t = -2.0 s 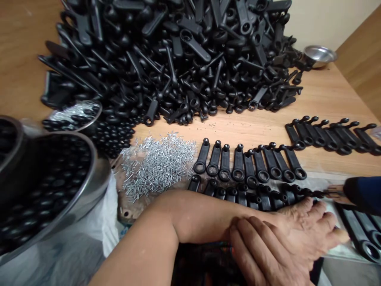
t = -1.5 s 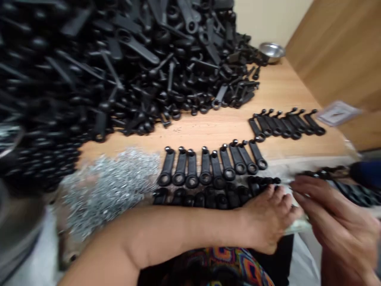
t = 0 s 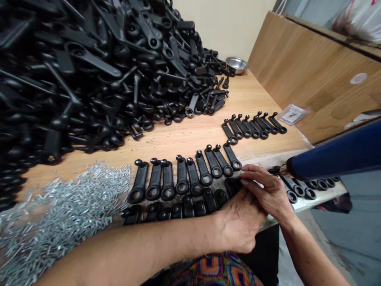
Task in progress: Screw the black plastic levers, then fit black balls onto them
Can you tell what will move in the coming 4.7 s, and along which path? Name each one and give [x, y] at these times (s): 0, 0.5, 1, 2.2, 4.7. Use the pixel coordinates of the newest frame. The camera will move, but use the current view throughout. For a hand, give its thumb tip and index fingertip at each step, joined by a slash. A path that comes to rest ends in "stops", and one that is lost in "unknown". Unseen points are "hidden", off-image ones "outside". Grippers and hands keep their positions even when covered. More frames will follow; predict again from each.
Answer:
blue electric screwdriver: [341, 155] hidden hidden [332, 121] [13, 197]

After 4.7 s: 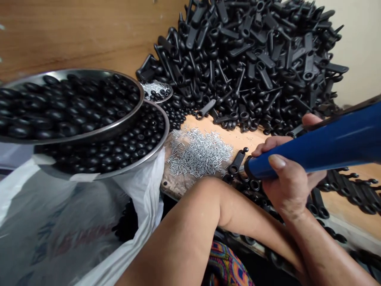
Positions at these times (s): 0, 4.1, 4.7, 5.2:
blue electric screwdriver: [321, 147] outside stops

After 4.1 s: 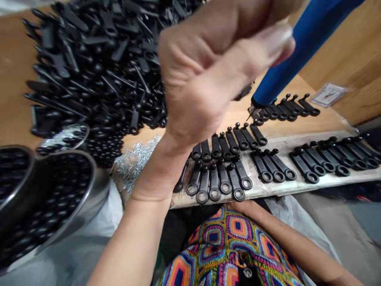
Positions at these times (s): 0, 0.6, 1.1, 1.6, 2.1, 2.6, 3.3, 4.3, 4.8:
bunch of black plastic levers: [217, 180] [217, 180] [217, 180] [221, 179] [221, 178] [233, 179] [249, 189] [254, 209] outside

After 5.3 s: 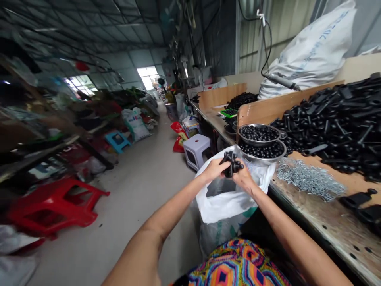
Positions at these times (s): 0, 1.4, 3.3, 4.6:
left hand: [232, 164]/[231, 166] outside [259, 207]/[270, 205] [336, 211]/[351, 210]
right hand: [231, 173]/[231, 162] outside [309, 200]/[306, 192] outside

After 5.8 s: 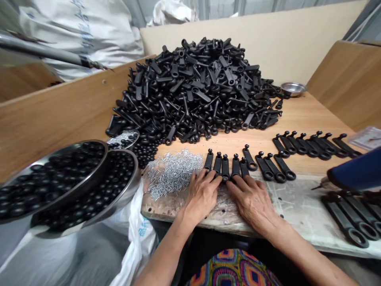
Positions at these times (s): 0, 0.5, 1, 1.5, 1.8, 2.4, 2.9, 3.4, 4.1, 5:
three black plastic levers: [217, 165] [217, 165] [218, 171] [214, 186] [210, 193] [206, 193] [207, 193] [207, 192] [207, 191] [208, 196]
pair of black plastic levers: [240, 168] [239, 167] [241, 169] [240, 168] [240, 169] [240, 169] [240, 175] [235, 199] [237, 206] [237, 206]
three black plastic levers: [274, 167] [274, 167] [274, 167] [274, 167] [274, 167] [274, 167] [274, 167] [274, 167] [274, 165] [262, 163]
left hand: [215, 186]/[222, 180] [220, 186]/[227, 179] [224, 193]/[226, 192] [218, 211]/[222, 212] [213, 219]/[219, 217] [207, 220]/[219, 210] [203, 223]/[216, 214] [221, 227]/[232, 215] [218, 221]/[233, 216] [260, 175]/[254, 175]
right hand: [238, 193]/[228, 184] [241, 191]/[234, 181] [245, 192]/[239, 180] [239, 191]/[235, 181] [242, 191]/[238, 183] [244, 189]/[237, 179] [245, 193]/[242, 194] [241, 225]/[234, 224] [279, 190]/[272, 182] [280, 185]/[271, 184]

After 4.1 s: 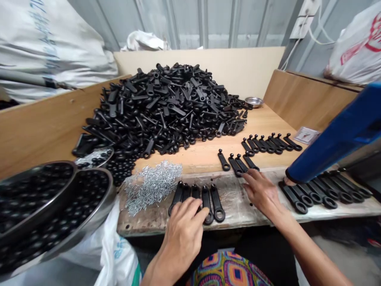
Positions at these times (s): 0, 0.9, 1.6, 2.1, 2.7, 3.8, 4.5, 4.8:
three black plastic levers: [242, 164] [234, 164] [239, 189] [238, 197] [239, 196] [237, 194] [240, 200] [240, 200]
black plastic lever: hidden [251, 163] [251, 163] [251, 163] [251, 164] [261, 199] stops
pair of black plastic levers: [296, 196] [296, 196] [296, 196] [296, 196] [296, 196] [294, 193] [288, 193] [284, 193]
left hand: [196, 218]/[209, 212] [232, 173]/[229, 175] [240, 214]/[236, 217] [233, 228]/[239, 225] [256, 227]/[257, 224] [262, 218]/[260, 218] [194, 208]/[194, 201] [181, 218]/[176, 207]
right hand: [247, 183]/[241, 177] [248, 179]/[243, 180] [252, 208]/[249, 211] [258, 223]/[248, 222] [262, 178]/[256, 171] [304, 208]/[300, 202] [293, 212]/[290, 202] [289, 210]/[289, 203]

